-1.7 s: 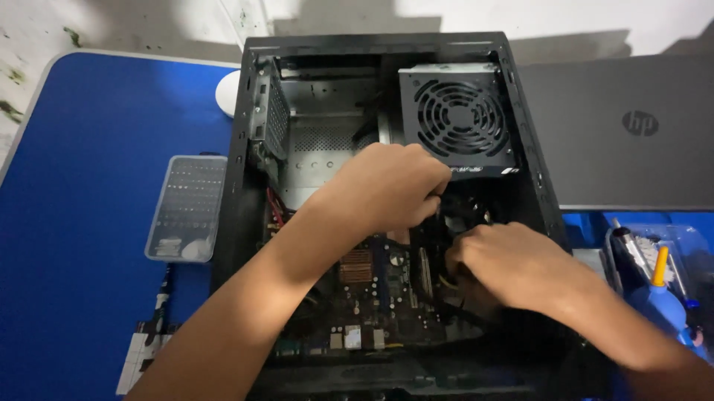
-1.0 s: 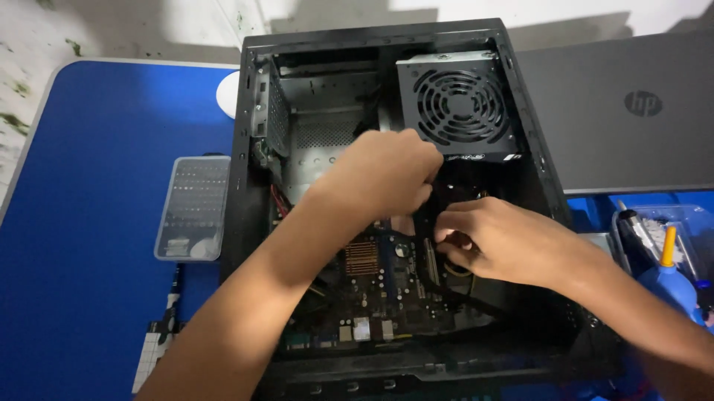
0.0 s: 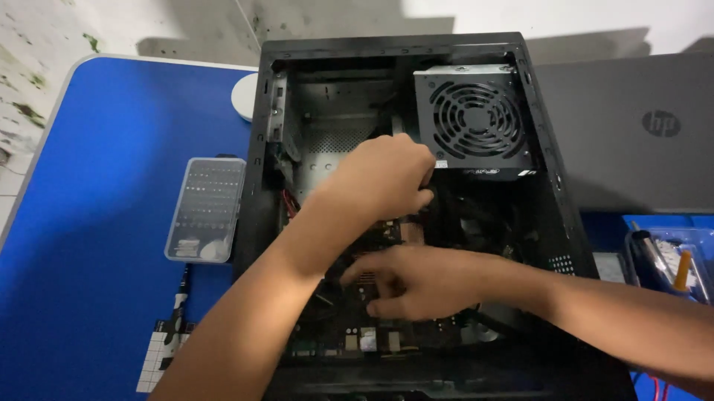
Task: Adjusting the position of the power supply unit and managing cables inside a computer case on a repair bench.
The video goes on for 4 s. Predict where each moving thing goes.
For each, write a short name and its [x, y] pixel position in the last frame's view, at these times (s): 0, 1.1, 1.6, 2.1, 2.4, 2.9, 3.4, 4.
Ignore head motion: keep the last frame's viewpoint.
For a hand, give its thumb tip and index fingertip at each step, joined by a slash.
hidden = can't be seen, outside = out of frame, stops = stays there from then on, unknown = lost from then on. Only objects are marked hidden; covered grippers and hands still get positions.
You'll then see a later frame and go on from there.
black power supply cable bundle: [444, 217] [456, 222] [458, 224] [458, 222] [458, 221] [457, 213] [448, 220] [443, 216]
left hand: [425, 194]/[412, 190] [431, 221]/[423, 217] [432, 202]/[423, 210] [429, 204]/[421, 212] [436, 206]/[426, 211] [436, 203]/[441, 200] [432, 199]/[430, 194] [401, 177]/[384, 174]
right hand: [372, 306]/[344, 279] [473, 253]/[470, 253] [489, 277]/[484, 278] [484, 273]/[486, 281] [491, 267]/[492, 278] [462, 237]/[465, 248] [478, 273]/[473, 266] [459, 270]/[465, 272]

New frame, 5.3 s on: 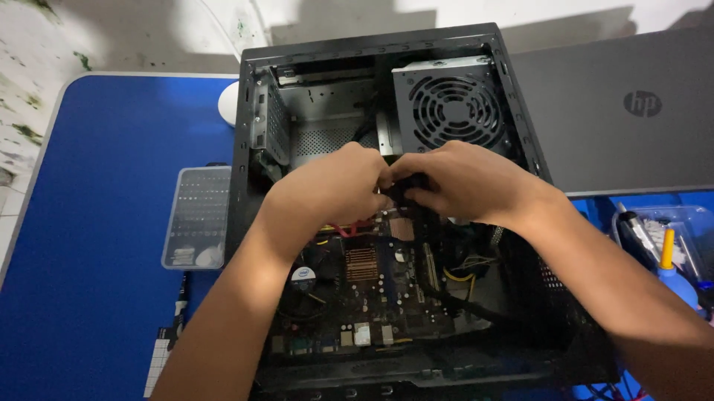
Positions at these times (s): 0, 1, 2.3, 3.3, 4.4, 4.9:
left hand: [385, 207]/[382, 199] [390, 205]/[386, 193] [389, 201]/[383, 192] [386, 201]/[381, 192] [394, 194]/[386, 185] [394, 189]/[384, 182]
right hand: [408, 193]/[389, 181] [474, 194]/[488, 211] [470, 204]/[478, 211] [478, 202]/[491, 222] [475, 204]/[487, 217] [475, 205]/[487, 217]

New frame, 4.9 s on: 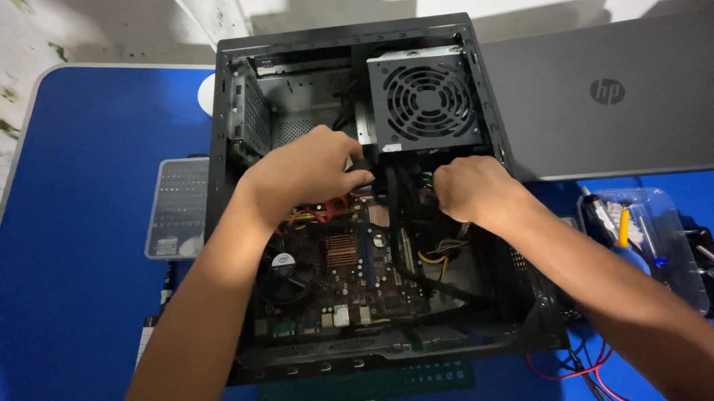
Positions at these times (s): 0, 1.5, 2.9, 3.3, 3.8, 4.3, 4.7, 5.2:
left hand: [365, 178]/[357, 171] [383, 172]/[357, 171] [383, 172]/[355, 175] [384, 172]/[359, 173] [380, 175]/[361, 168] [377, 175]/[365, 160] [367, 168]/[355, 168] [387, 191]/[379, 183]
right hand: [448, 192]/[459, 203] [446, 183]/[451, 190] [428, 186]/[453, 194] [432, 190]/[459, 193] [429, 190]/[452, 200] [430, 189]/[454, 197] [429, 193]/[454, 197] [434, 189]/[455, 195]

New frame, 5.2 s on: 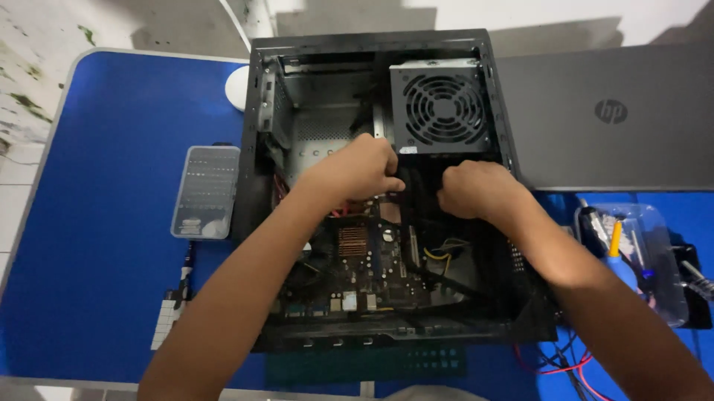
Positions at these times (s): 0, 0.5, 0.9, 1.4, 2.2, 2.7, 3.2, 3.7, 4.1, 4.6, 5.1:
left hand: [400, 188]/[392, 181] [390, 156]/[375, 156] [384, 226]/[375, 219] [395, 212]/[393, 210] [400, 206]/[397, 213] [394, 219]/[383, 225] [390, 222]/[379, 224] [398, 220]/[386, 225] [399, 219]/[386, 226] [411, 211]/[388, 222] [402, 207]/[387, 222]
right hand: [443, 190]/[461, 197] [440, 187]/[458, 195] [433, 196]/[455, 195] [430, 195]/[458, 201] [435, 193]/[461, 199] [432, 196]/[457, 200] [432, 199]/[455, 199] [429, 188]/[440, 190] [425, 222]/[447, 218] [424, 219]/[422, 210] [434, 218]/[429, 204]

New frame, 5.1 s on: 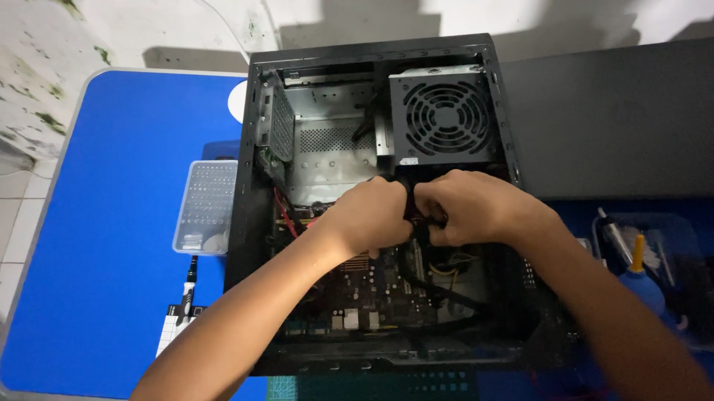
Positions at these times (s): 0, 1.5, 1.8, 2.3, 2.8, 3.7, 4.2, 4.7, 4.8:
left hand: [403, 223]/[387, 238] [398, 221]/[388, 233] [394, 224]/[388, 232] [400, 229]/[394, 223] [406, 221]/[403, 223] [392, 221]/[388, 217] [384, 222]/[389, 223] [393, 222]/[390, 213] [399, 219]/[394, 221]
right hand: [437, 234]/[431, 218] [437, 228]/[436, 233] [431, 227]/[433, 234] [431, 221]/[438, 232] [420, 213]/[417, 214] [463, 262]/[461, 241] [451, 244]/[450, 238] [447, 238]/[445, 226] [451, 238]/[446, 225]

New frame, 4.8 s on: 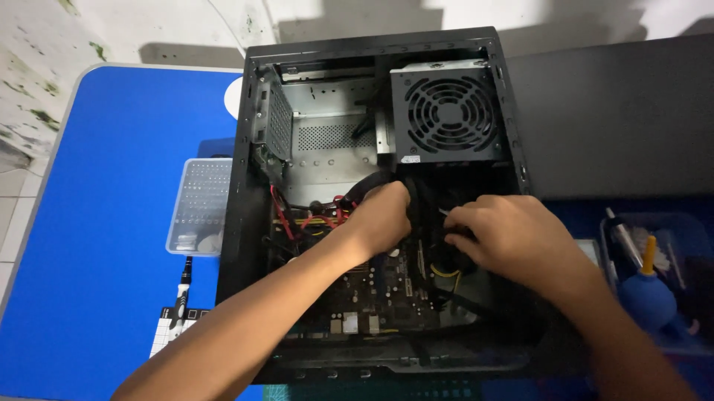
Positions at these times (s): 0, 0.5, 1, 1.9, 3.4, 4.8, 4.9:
black power supply cable bundle: [422, 207] [422, 207] [426, 207] [425, 208] [413, 196] stops
left hand: [401, 219]/[395, 221] [397, 220]/[393, 223] [390, 219]/[389, 227] [390, 225]/[390, 223] [258, 169]/[247, 88] [254, 164]/[249, 86] [255, 162]/[248, 85]
right hand: [455, 239]/[450, 225] [432, 277]/[440, 263] [435, 264]/[440, 263] [418, 278]/[434, 267] [279, 190]/[292, 190] [291, 189]/[299, 200] [292, 188]/[297, 201]

